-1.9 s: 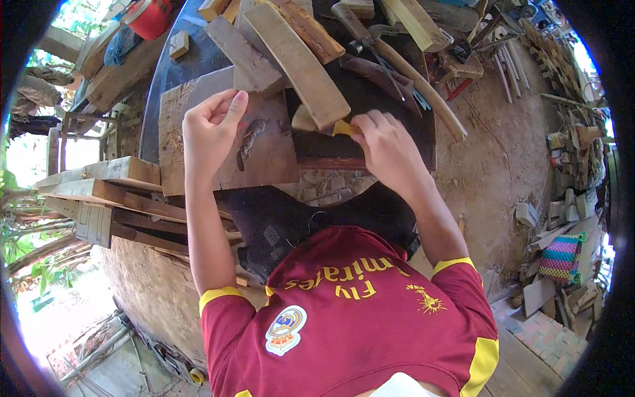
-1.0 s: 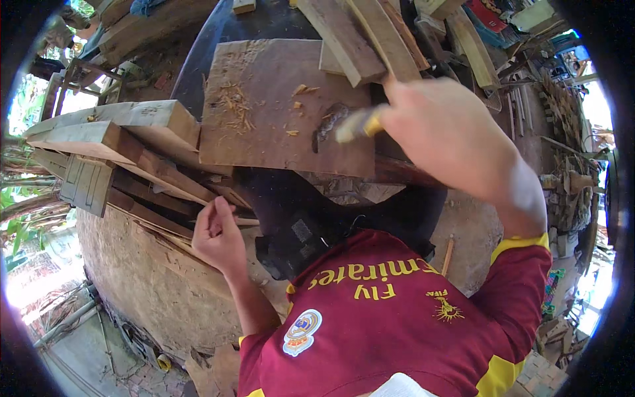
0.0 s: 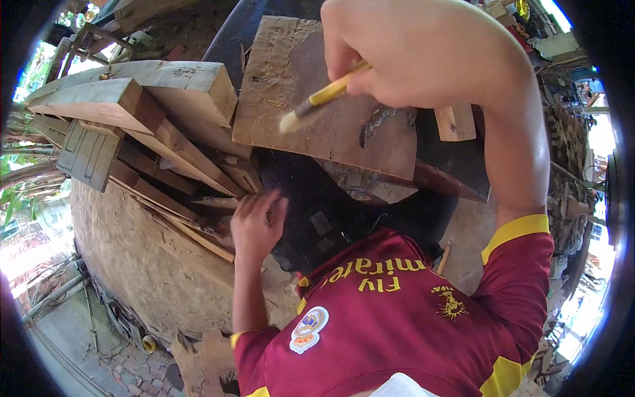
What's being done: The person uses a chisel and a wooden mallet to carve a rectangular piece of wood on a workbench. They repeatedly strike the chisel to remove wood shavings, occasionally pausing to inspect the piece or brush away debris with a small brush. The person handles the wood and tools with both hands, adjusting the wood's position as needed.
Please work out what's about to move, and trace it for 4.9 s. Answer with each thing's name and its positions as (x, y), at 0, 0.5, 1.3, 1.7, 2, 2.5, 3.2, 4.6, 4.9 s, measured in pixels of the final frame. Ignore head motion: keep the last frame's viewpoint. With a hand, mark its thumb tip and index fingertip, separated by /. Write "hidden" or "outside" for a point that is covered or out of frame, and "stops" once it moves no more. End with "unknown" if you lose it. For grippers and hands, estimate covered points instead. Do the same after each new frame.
yellow-handled paintbrush: (327, 94) (321, 90) outside (274, 114) (296, 7) (269, 14) (233, 26) (224, 25) (228, 17)
left hand: (284, 203)/(278, 190) (303, 180)/(289, 155) (321, 157)/(319, 146) (311, 182)/(310, 158) (330, 189)/(327, 174) (327, 172)/(325, 157) (335, 182)/(326, 170) (318, 166)/(300, 144) (320, 167)/(302, 143)
right hand: (372, 54)/(361, 45) (376, 84)/(371, 87) (301, 11)/(301, 7) (300, 88)/(293, 76) outside outside (249, 2)/(242, 6) (240, 3)/(231, 4) outside

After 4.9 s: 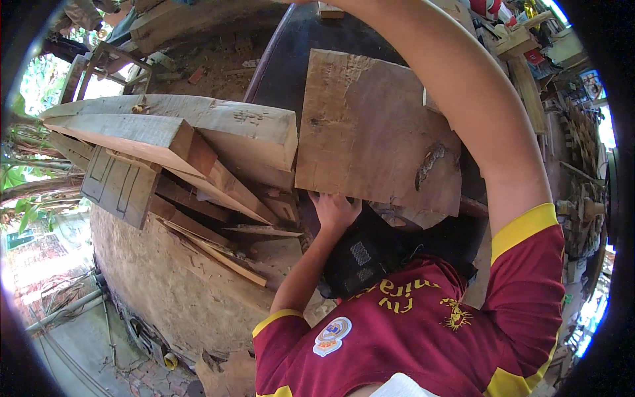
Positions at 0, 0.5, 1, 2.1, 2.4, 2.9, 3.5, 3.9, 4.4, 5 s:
yellow-handled paintbrush: (280, 47) (296, 31) hidden (394, 47) (467, 156) (479, 153) (450, 161) (402, 110) (339, 60) (503, 132)
left hand: (359, 196)/(342, 172) (374, 205)/(369, 189) (340, 213)/(340, 203) (329, 226)/(328, 216) (332, 225)/(331, 216) (336, 223)/(335, 214) (335, 223)/(334, 213) (327, 227)/(327, 218) (324, 227)/(324, 218) (323, 215)/(302, 186)
right hand: outside (334, 11)/(333, 4) (361, 23)/(353, 10) (453, 54)/(451, 53) (490, 128)/(489, 122) (496, 119)/(496, 109) (448, 179)/(447, 168) (380, 44)/(379, 38) (356, 68)/(349, 78) (518, 146)/(517, 133)

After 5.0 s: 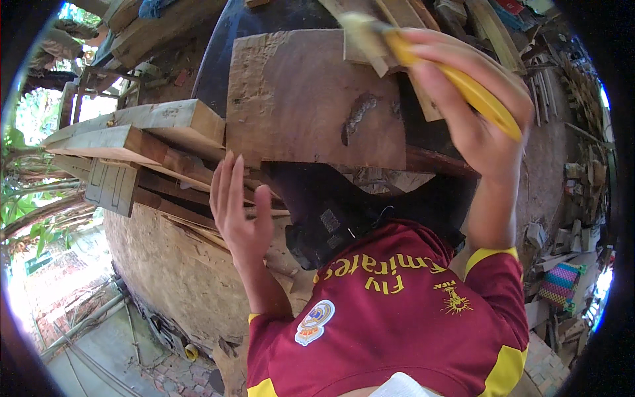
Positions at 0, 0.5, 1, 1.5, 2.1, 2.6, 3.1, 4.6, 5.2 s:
yellow-handled paintbrush: (417, 58) (513, 152) (468, 130) stops
orange-brown carved wood piece: (425, 15) (425, 15) (425, 15) (416, 31) outside (442, 134) (374, 160) (348, 152) (281, 114)
left hand: (263, 184)/(239, 160) (310, 158)/(263, 129) (400, 114)/(384, 88) (412, 39)/(428, 26) (452, 8)/(463, 3) (401, 50)/outside (299, 162)/(297, 155) (264, 151)/(258, 141) (262, 160)/(235, 159)
right hand: (433, 65)/(424, 49) (513, 173)/(517, 158) (453, 180)/(468, 138) (451, 178)/(471, 143) (455, 170)/(467, 145) (472, 204)/(503, 154) (434, 184)/(437, 149) (414, 161)/(425, 123) (337, 88)/(348, 50)

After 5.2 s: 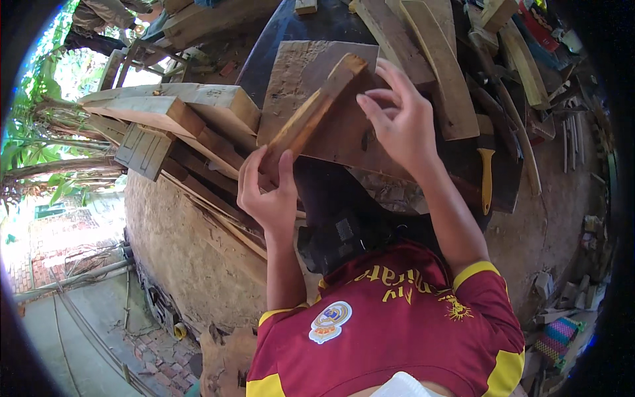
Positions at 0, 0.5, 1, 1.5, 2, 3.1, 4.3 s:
orange-brown carved wood piece: (313, 114) (277, 85) (301, 103) (309, 121) (315, 126) (349, 155) (305, 94)
long pale wooden mallet block: (443, 69) (443, 69) (443, 69) (454, 68) (443, 48) (443, 48) (442, 55)
grey-brown wooden block: (395, 42) (395, 42) (395, 42) (395, 42) (395, 42) (275, 93) (271, 96)
left hand: (289, 152)/(265, 147) (276, 113)/(245, 127) (298, 149)/(267, 148) (314, 176)/(292, 170) (309, 186)/(304, 164) (345, 209)/(341, 180) (282, 153)/(295, 169)
right hand: (366, 98)/(380, 66) (418, 183)/(427, 157) (446, 120)/(482, 84) (463, 106)/(471, 88) (400, 67)/(416, 35) (279, 100)/(292, 28) (438, 91)/(468, 72)

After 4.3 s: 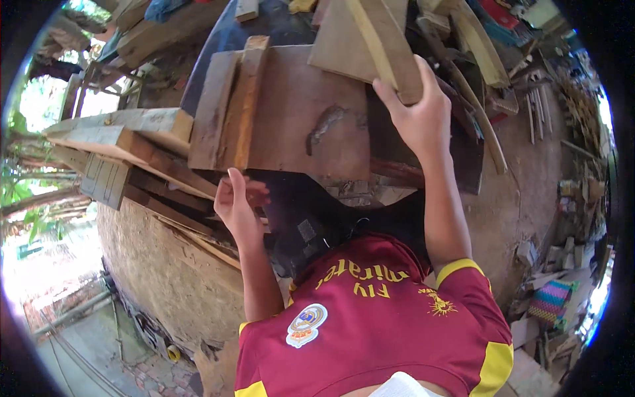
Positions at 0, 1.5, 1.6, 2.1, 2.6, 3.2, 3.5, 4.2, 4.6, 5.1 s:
long pale wooden mallet block: (385, 45) (518, 220) (514, 216) (533, 188) (531, 188) (544, 184) (579, 192) (437, 103) (406, 120) (375, 73)
wooden-handled chisel: hidden (442, 56) (465, 45) (388, 138) (330, 144) (314, 143) (303, 130) (323, 129) (334, 136) (335, 133)
left hand: (230, 168)/(246, 182) (443, 30)/(426, 20) (475, 7)/outside (412, 154)/(428, 116) (347, 151)/(342, 123) (327, 149)/(313, 133) (320, 132)/(305, 120) (332, 130)/(318, 117) (342, 139)/(333, 123) (340, 140)/(332, 124)
right hand: (382, 83)/(414, 59) (466, 254)/(487, 210) (466, 252)/(486, 207) (495, 211)/(511, 169) (492, 222)/(511, 167) (499, 215)/(526, 158) (555, 172)/(582, 163) (410, 185)/(446, 145) (391, 184)/(398, 145) (380, 153)/(377, 113)

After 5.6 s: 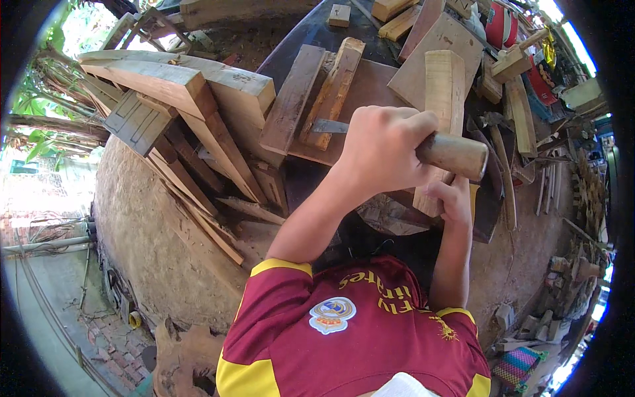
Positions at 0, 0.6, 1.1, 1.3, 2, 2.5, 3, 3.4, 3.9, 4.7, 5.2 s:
long pale wooden mallet block: (443, 119) (442, 124) (414, 52) (371, 52) (351, 52) stops
wooden-handled chisel: (419, 147) (411, 127) (409, 135) (403, 142) (407, 126) (406, 120) (406, 118) (403, 114) stops
left hand: (423, 154)/(422, 136) (416, 131)/(411, 118) (414, 143)/(411, 127) (406, 150)/(405, 133) (413, 129)/(415, 113) (415, 124)/(412, 107) (417, 122)/(410, 106) (417, 123)/(405, 106) (414, 120)/(401, 106) (414, 122)/(401, 106) (417, 126)/(403, 108)
right hand: (428, 188)/(431, 152) (428, 188)/(433, 153) (405, 105)/(403, 92) (382, 112)/(377, 98) (380, 100)/(374, 85) (385, 101)/(375, 86) (388, 100)/(378, 86) (389, 101)/(378, 86) (389, 102)/(378, 88) (387, 106)/(376, 91) (389, 107)/(376, 94)

